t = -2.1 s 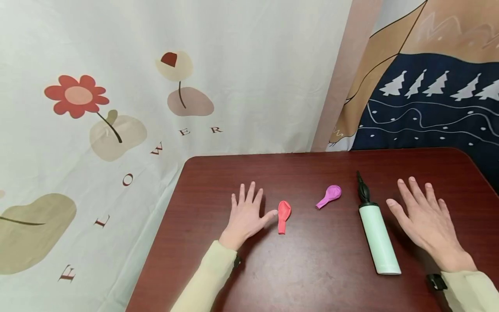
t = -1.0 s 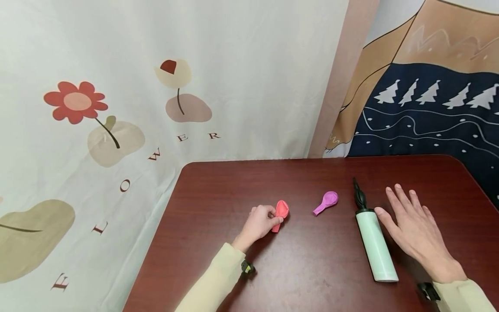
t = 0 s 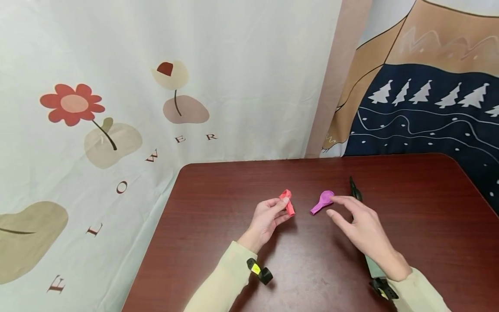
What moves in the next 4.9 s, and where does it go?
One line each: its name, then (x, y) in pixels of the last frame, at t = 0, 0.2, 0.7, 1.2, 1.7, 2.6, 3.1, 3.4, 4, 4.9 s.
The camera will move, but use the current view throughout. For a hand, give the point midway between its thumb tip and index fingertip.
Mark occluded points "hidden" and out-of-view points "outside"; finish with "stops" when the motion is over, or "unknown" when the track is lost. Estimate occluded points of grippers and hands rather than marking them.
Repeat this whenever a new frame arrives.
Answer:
red balloon: (287, 199) (289, 199) (291, 199) (294, 201) (283, 193) (275, 190) stops
mint green balloon pump: (369, 240) (369, 240) (369, 240) (369, 240) (369, 240) (365, 227) (344, 234) (336, 237) (332, 236) (324, 236)
left hand: (282, 202) (284, 201) (285, 201) (287, 197) (278, 190) (269, 188) (266, 186) (267, 187) (271, 190) (278, 194)
right hand: (323, 206) (307, 212) (295, 213) (304, 205) (357, 214) (354, 222) (329, 233) (322, 236) (317, 236) (310, 233)

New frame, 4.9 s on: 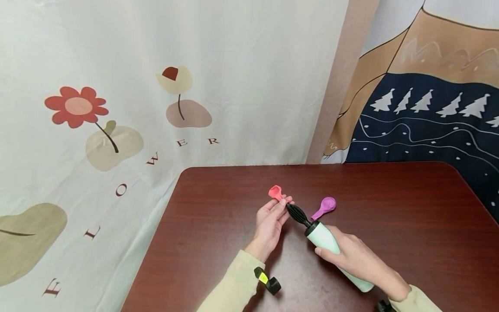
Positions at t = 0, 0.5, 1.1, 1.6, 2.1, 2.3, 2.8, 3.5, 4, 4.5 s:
red balloon: (275, 192) (279, 192) (275, 193) (272, 187) (270, 190) (273, 184) (272, 186) (270, 183) (243, 176) (254, 175)
mint green balloon pump: (326, 243) (328, 246) (324, 236) (322, 239) (319, 244) (320, 242) (319, 242) (313, 238) (302, 227) (302, 223)
left hand: (279, 198) (283, 199) (282, 199) (278, 192) (277, 198) (282, 196) (280, 195) (271, 191) (250, 182) (261, 182)

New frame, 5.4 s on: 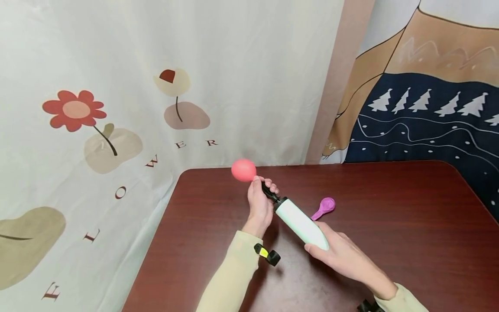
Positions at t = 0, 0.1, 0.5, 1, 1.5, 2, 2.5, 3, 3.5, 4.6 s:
red balloon: (244, 170) (236, 168) (233, 165) (243, 167) (249, 169) (232, 166) (250, 166) (239, 162) (251, 174) (249, 174)
mint green balloon pump: (294, 218) (295, 218) (305, 231) (297, 222) (299, 228) (302, 233) (299, 225) (303, 233) (297, 229) (296, 230)
left hand: (252, 177) (244, 174) (245, 173) (253, 177) (259, 185) (244, 176) (261, 182) (251, 176) (261, 189) (260, 188)
right hand: (301, 238) (303, 240) (307, 249) (297, 239) (299, 244) (305, 252) (299, 242) (306, 253) (296, 247) (295, 246)

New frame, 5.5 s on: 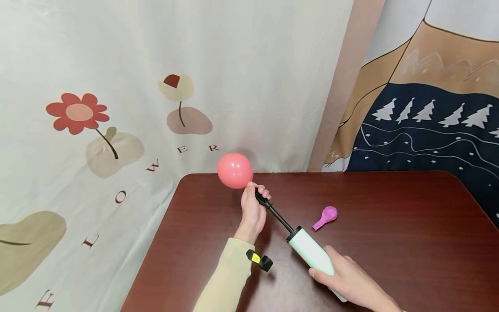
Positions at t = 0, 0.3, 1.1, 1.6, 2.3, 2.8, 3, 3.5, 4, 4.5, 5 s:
red balloon: (235, 171) (247, 174) (226, 169) (232, 175) (243, 173) (231, 169) (240, 174) (246, 176) (233, 171) (243, 179) (245, 182)
mint green balloon pump: (306, 247) (301, 238) (301, 240) (300, 242) (293, 232) (312, 247) (307, 245) (296, 237) (306, 246) (302, 245) (296, 239)
left hand: (248, 184) (259, 189) (239, 181) (245, 188) (254, 187) (245, 182) (253, 188) (260, 193) (246, 185) (256, 195) (259, 198)
right hand: (307, 266) (300, 254) (302, 259) (301, 259) (293, 247) (313, 263) (307, 262) (294, 252) (309, 263) (303, 260) (297, 256)

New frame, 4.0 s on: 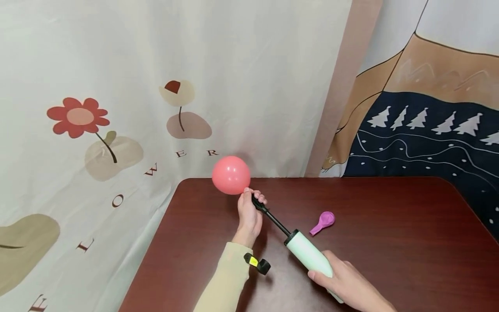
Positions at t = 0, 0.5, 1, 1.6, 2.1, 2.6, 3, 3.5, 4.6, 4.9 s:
red balloon: (232, 175) (241, 183) (243, 186) (220, 177) (239, 181) (245, 181) (230, 177) (250, 179) (220, 176) (233, 179)
mint green balloon pump: (304, 250) (299, 249) (294, 244) (303, 252) (299, 249) (296, 242) (305, 251) (302, 247) (309, 259) (303, 253)
left hand: (244, 189) (254, 199) (257, 202) (234, 191) (253, 199) (257, 199) (244, 191) (262, 200) (236, 191) (248, 196)
right hand: (307, 267) (300, 264) (294, 260) (309, 272) (299, 265) (294, 257) (308, 269) (300, 262) (312, 275) (305, 268)

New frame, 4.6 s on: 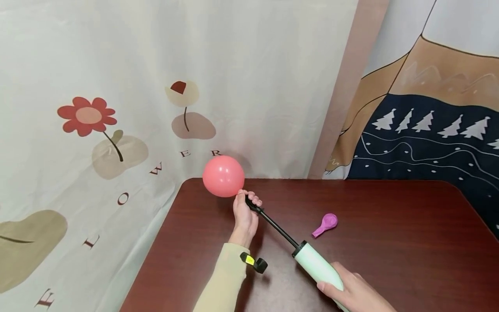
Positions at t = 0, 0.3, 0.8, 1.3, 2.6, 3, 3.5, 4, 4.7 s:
red balloon: (223, 176) (236, 179) (247, 183) (229, 175) (240, 176) (219, 176) (245, 181) (243, 178) (233, 175)
mint green balloon pump: (311, 260) (305, 254) (296, 244) (300, 252) (294, 242) (301, 255) (297, 247) (299, 246) (305, 256)
left hand: (240, 191) (251, 197) (260, 202) (242, 192) (253, 195) (235, 191) (259, 203) (258, 198) (249, 194)
right hand: (314, 277) (307, 270) (293, 258) (302, 269) (292, 256) (306, 272) (296, 263) (298, 262) (307, 272)

